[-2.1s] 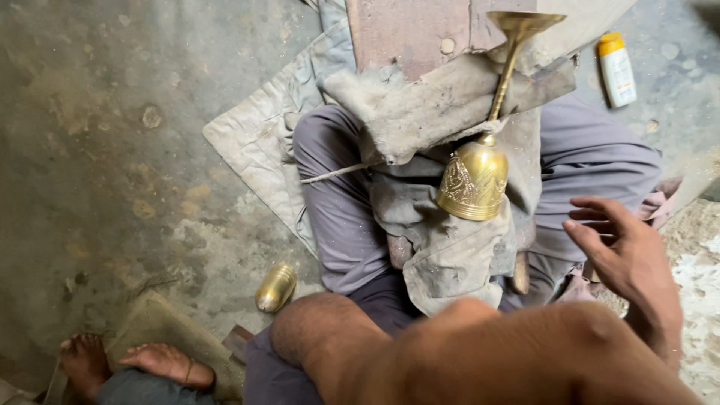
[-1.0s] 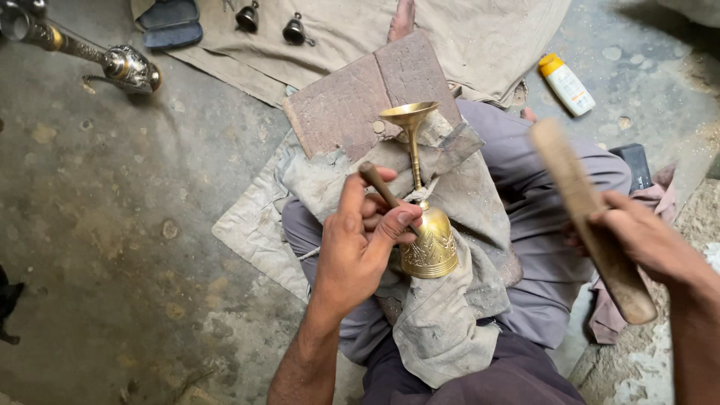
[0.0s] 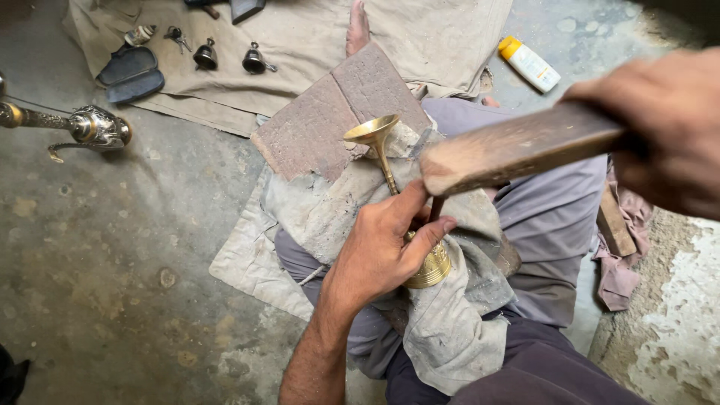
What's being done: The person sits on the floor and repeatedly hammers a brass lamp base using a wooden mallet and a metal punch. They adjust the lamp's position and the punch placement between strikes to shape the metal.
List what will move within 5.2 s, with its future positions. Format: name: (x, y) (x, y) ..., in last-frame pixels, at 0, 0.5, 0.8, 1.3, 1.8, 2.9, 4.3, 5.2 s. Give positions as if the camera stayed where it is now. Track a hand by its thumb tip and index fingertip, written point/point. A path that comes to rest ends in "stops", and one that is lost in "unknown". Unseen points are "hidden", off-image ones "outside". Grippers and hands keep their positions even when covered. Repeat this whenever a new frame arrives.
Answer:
wooden mallet stick: hidden hidden hidden hidden hidden (279, 207) (228, 193) (217, 207)
metal punch: (434, 211) (431, 203) (428, 210) (423, 208) (420, 208) (392, 213) (392, 211) (389, 217)
left hand: (451, 224)/(438, 183) (447, 223)/(436, 186) (445, 223)/(435, 182) (439, 223)/(432, 182) (437, 226)/(430, 187) (414, 219)/(392, 191) (411, 221)/(393, 193) (409, 230)/(393, 203)
right hand: (614, 157)/(582, 86) (621, 143)/(580, 84) (607, 139)/(570, 87) (622, 138)/(574, 99) (621, 132)/(580, 88) (606, 106)/(522, 69) (596, 107)/(509, 77) (560, 116)/(509, 84)

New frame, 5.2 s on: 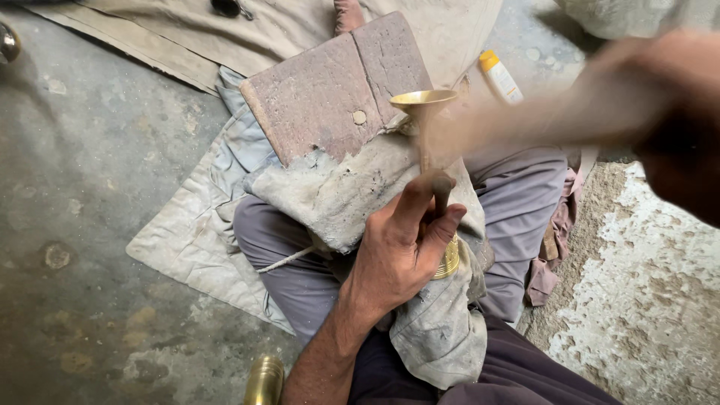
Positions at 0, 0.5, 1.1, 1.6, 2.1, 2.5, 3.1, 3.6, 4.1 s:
wooden mallet stick: (551, 118) (586, 87) (540, 160) (560, 125) (531, 157) (535, 150) (607, 133) (663, 122) (651, 95)
metal punch: (441, 200) (438, 203) (442, 216) (433, 211) (433, 213) (434, 212) (456, 217) (472, 214) (472, 215)
left hand: (462, 215)/(450, 185) (460, 217)/(449, 197) (463, 225)/(450, 189) (454, 224)/(444, 192) (452, 222)/(444, 189) (452, 224)/(443, 194) (469, 236)/(465, 189) (482, 237)/(477, 207) (484, 235)/(476, 206)
right hand: (615, 114)/(581, 74) (643, 132)/(599, 92) (634, 151)/(601, 116) (605, 148)/(618, 100) (626, 152)/(604, 111) (621, 148)/(600, 106) (619, 177)/(638, 134) (584, 176)/(595, 136) (570, 172)/(574, 133)

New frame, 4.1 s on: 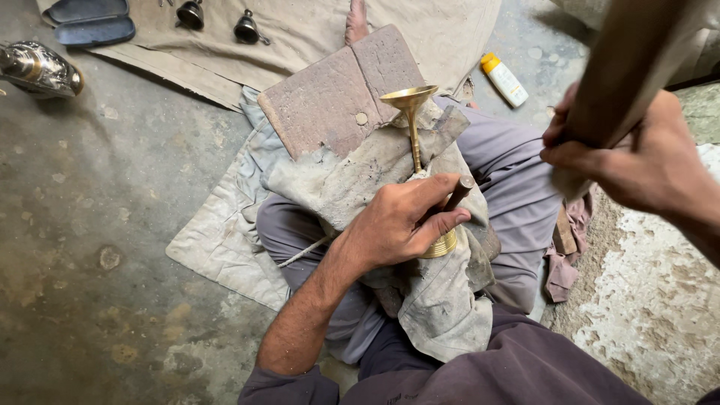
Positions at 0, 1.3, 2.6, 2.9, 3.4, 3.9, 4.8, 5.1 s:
wooden mallet stick: (619, 79) (561, 122) (622, 81) (544, 154) (623, 197) (595, 263) (479, 229) (460, 203)
metal punch: (456, 199) (458, 200) (453, 200) (453, 202) (279, 256) (285, 312) (335, 339) (373, 332)
engraved brass goblet-shaped lamp base: (421, 177) (421, 177) (421, 177) (421, 177) (421, 177) (421, 177) (428, 198) (423, 189)
left hand: (467, 216)/(460, 191) (466, 224)/(462, 198) (467, 219)/(460, 193) (468, 217)/(462, 189) (301, 256)/(285, 240) (296, 310)/(281, 299) (354, 337)/(340, 321) (391, 330)/(376, 313)
right hand: (552, 157)/(553, 121) (568, 166)/(560, 127) (585, 167)/(571, 124) (601, 164)/(589, 127) (577, 248)/(592, 234) (551, 288)/(551, 266) (437, 275)/(463, 222) (423, 269)/(468, 222)

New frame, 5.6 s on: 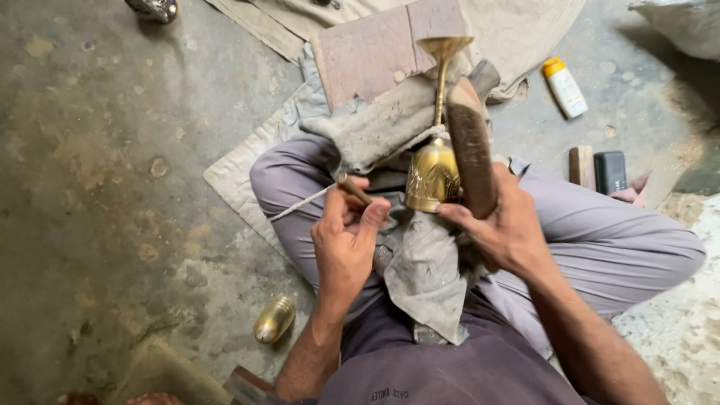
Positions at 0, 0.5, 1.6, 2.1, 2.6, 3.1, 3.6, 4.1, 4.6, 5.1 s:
wooden mallet stick: (472, 158) (578, 10) outside (483, 22) (492, 44) (521, 69) (526, 84) (548, 69) (570, 68) (576, 87)
metal punch: (362, 197) (400, 125) (413, 110) (415, 114) (422, 118) (433, 128) (439, 130) (457, 121) (463, 130) (477, 126)
left hand: (383, 199)/(367, 182) (423, 120)/(402, 121) (438, 116)/(416, 111) (443, 120)/(420, 121) (448, 128)/(424, 122) (454, 127)/(433, 123) (460, 131)/(438, 121) (474, 136)/(458, 115) (479, 146)/(462, 133) (484, 145)/(477, 115)
right hand: (439, 210)/(471, 166) (604, 89)/outside outside (611, 17)/outside (623, 34)/outside (624, 50)/outside (626, 77)/(599, 31) (614, 76)/(602, 16) (620, 89)/(615, 29) (628, 108)/(625, 54)

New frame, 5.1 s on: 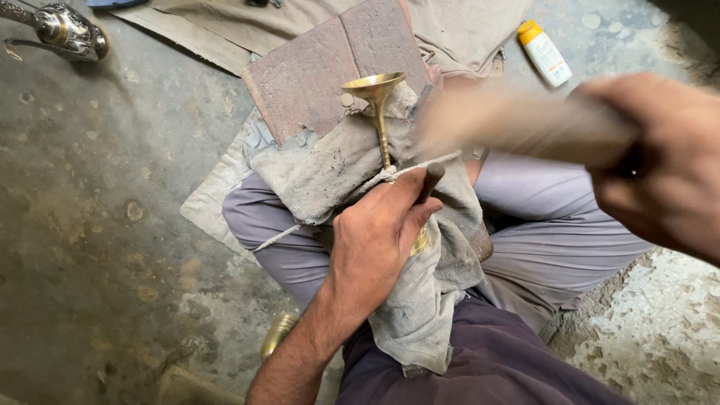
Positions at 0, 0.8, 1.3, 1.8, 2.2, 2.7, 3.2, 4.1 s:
wooden mallet stick: (534, 124) (607, 130) (620, 153) (605, 141) (545, 143) (589, 91) (529, 143) (555, 104)
metal punch: (428, 187) (444, 181) (407, 157) (445, 161) (442, 157) (438, 162) (432, 168) (408, 167)
left hand: (438, 206)/(426, 175) (452, 206)/(441, 173) (418, 180)/(404, 135) (438, 183)/(449, 146) (437, 184)/(444, 143) (433, 187)/(443, 143) (427, 188)/(438, 144) (417, 194)/(410, 152)
right hand: (594, 147)/(586, 88) (603, 179)/(595, 129) (584, 206)/(609, 182) (563, 188)/(574, 152) (554, 180)/(555, 136) (557, 176)/(559, 124) (573, 175)/(569, 116) (601, 149)/(588, 100)

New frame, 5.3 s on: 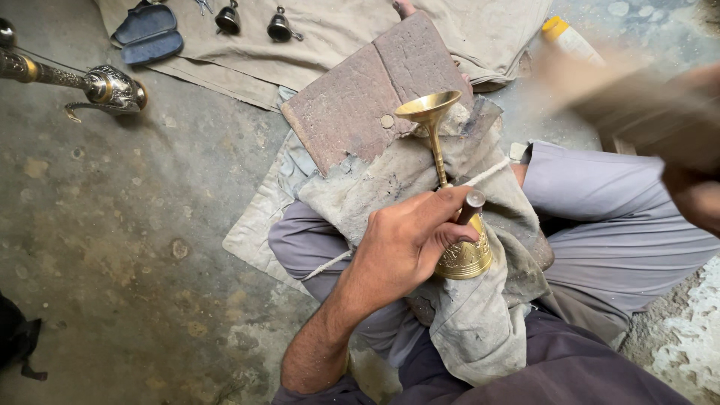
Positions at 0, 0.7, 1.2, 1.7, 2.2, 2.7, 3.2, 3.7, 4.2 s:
wooden mallet stick: (636, 107) (629, 131) (589, 153) (542, 179) (637, 144) (526, 142) (511, 159) (521, 161) (559, 164)
metal punch: (467, 213) (464, 219) (444, 229) (446, 227) (433, 222) (437, 225) (436, 226) (446, 228) (462, 231)
left hand: (453, 231)/(470, 190) (438, 237)/(465, 200) (436, 240)/(457, 204) (452, 231)/(443, 210) (456, 225)/(427, 201) (464, 233)/(434, 213) (466, 234)/(437, 214) (472, 237)/(445, 211) (486, 235)/(463, 211)
right hand: (683, 165)/(637, 119) (682, 182)/(653, 136) unknown

